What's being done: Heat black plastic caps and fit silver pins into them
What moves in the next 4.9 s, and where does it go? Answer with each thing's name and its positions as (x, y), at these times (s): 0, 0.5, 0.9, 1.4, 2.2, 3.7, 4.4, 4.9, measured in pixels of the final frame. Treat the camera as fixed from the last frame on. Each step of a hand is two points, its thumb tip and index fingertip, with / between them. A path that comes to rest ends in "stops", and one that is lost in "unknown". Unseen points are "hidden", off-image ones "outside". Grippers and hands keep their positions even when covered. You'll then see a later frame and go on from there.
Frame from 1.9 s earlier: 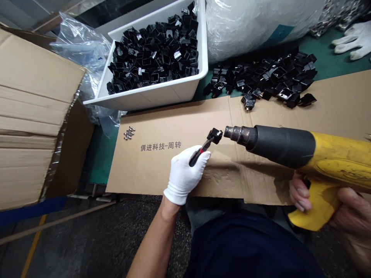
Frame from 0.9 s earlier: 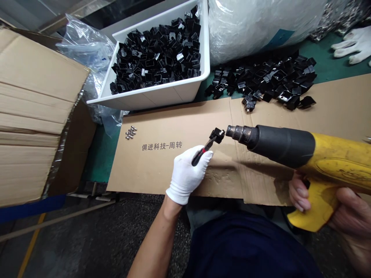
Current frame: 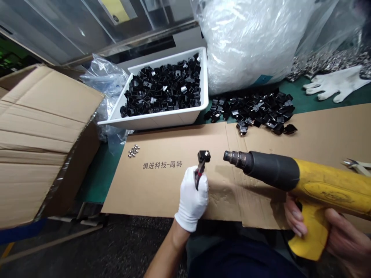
red-handled pliers: (199, 172) (208, 176) (210, 175) (212, 174) (212, 174) (212, 173) (212, 173) (209, 172)
black plastic cap: (204, 156) (210, 162) (214, 162) (217, 159) (217, 159) (218, 158) (217, 158) (213, 157)
silver pin: (206, 154) (213, 159) (217, 157) (220, 155) (220, 155) (221, 154) (221, 153) (217, 152)
left hand: (203, 174)/(203, 175) (211, 175)/(206, 172) stops
right hand: (330, 212)/(297, 211) (327, 210)/(296, 213) (332, 211)/(297, 207) (334, 211)/(295, 195) unknown

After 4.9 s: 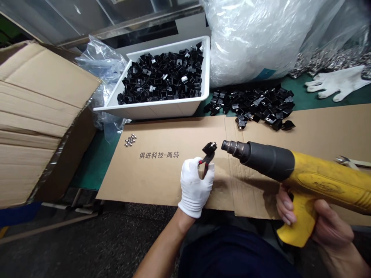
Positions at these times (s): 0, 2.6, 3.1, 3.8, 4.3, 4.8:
yellow heat gun: (299, 172) hidden hidden (293, 175) (295, 180) (294, 183)
red-handled pliers: (205, 164) (186, 190) (189, 182) (199, 169) (200, 177) (198, 180)
black plastic cap: (209, 149) (199, 184) (201, 174) (206, 158) (207, 168) (204, 174)
silver pin: (213, 144) (203, 181) (203, 172) (209, 154) (208, 164) (204, 170)
left hand: (209, 166)/(202, 160) (184, 190)/(195, 199) (190, 184)/(195, 194) (200, 168)/(198, 167) (203, 174)/(206, 171) (201, 174)/(206, 178)

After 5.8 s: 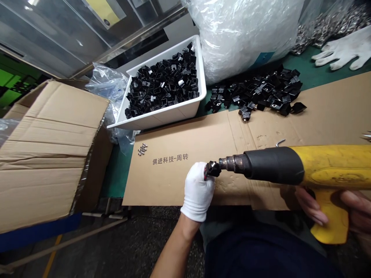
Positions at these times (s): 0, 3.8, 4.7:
red-handled pliers: (206, 175) (199, 190) (205, 191)
black plastic cap: (213, 168) (201, 179) (211, 181)
L-shaped metal key: (279, 143) (274, 151) (222, 172)
silver pin: (212, 164) (201, 174) (213, 175)
left hand: (206, 170)/(212, 174) (215, 186)/(209, 200) (221, 188)/(211, 199)
right hand: (341, 193)/(312, 206) (287, 160)/(281, 158) (233, 180)/(222, 177)

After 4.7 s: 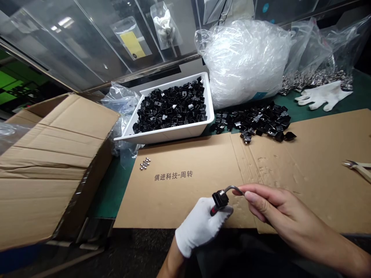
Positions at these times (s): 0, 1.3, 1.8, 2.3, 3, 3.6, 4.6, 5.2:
red-handled pliers: (214, 209) (218, 213) (222, 205) (221, 207) (227, 221) (229, 233) stops
black plastic cap: (220, 199) (221, 201) (217, 192) (219, 194) (222, 208) (224, 216) stops
L-shaped metal key: (235, 188) (238, 193) (230, 189) (230, 189) (235, 196) (230, 205) (227, 200) (227, 199)
silver pin: (222, 193) (223, 194) (218, 186) (218, 187) (223, 201) (224, 209) stops
left hand: (230, 207)/(220, 218) (232, 211)/(224, 227) (226, 201)/(235, 223) (227, 202)/(232, 220) (229, 218)/(236, 251) (222, 220)/(238, 253) stops
right hand: (246, 197)/(233, 194) (246, 196)/(230, 199) (234, 192)/(227, 198) (237, 193)/(231, 199) (240, 198)/(240, 207) (234, 207)/(234, 214) (233, 202)/(233, 210) (232, 201)/(233, 210)

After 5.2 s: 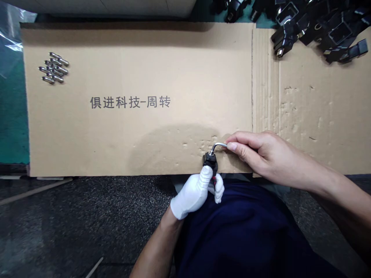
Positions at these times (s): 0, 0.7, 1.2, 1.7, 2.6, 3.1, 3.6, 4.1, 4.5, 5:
L-shaped metal key: (222, 144) (222, 144) (221, 143) (221, 143) (221, 142) (222, 142) (224, 143) (226, 144) (227, 144) (239, 141)
silver pin: (210, 154) (211, 153) (211, 152) (211, 152) (211, 152) (214, 151) (216, 154) (220, 156) (221, 155) (233, 152)
right hand: (231, 147)/(227, 158) (230, 146)/(227, 157) (228, 146)/(225, 156) (228, 144)/(228, 157) (224, 144)/(230, 157) (226, 142)/(227, 154) (224, 144)/(228, 154) (228, 146)/(239, 155) (232, 147)/(244, 156) (243, 144)/(260, 153)

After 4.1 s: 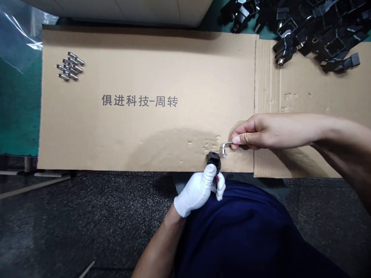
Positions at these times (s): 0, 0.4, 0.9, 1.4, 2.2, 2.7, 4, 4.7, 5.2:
red-handled pliers: (216, 178) (216, 177) (215, 175) (213, 177) (194, 179) (194, 187) (95, 50) (171, 136) (174, 136)
black plastic cap: (213, 160) (213, 159) (212, 159) (209, 159) (186, 161) (185, 167) hidden hidden hidden
L-shaped metal key: (229, 143) (231, 143) (242, 141) (239, 139) (206, 125) (208, 124) (201, 123) (204, 123) (222, 122)
silver pin: (224, 154) (225, 153) (236, 151) (233, 150) (198, 132) (199, 130) (192, 128) (195, 127) (196, 126)
left hand: (210, 163)/(221, 191) (210, 163)/(220, 191) (209, 163)/(219, 189) (210, 164)/(221, 190) (183, 166)/(204, 191) (179, 171)/(205, 201) (82, 62)/(79, 55) (165, 143)/(161, 136) (172, 144)/(155, 146)
right hand: (232, 144)/(241, 154) (235, 146)/(247, 155) (246, 143)/(261, 152) (246, 144)/(257, 151) (209, 126)/(215, 137) (212, 122)/(214, 135) (200, 126)/(204, 131) (213, 128)/(210, 135) (231, 131)/(227, 133)

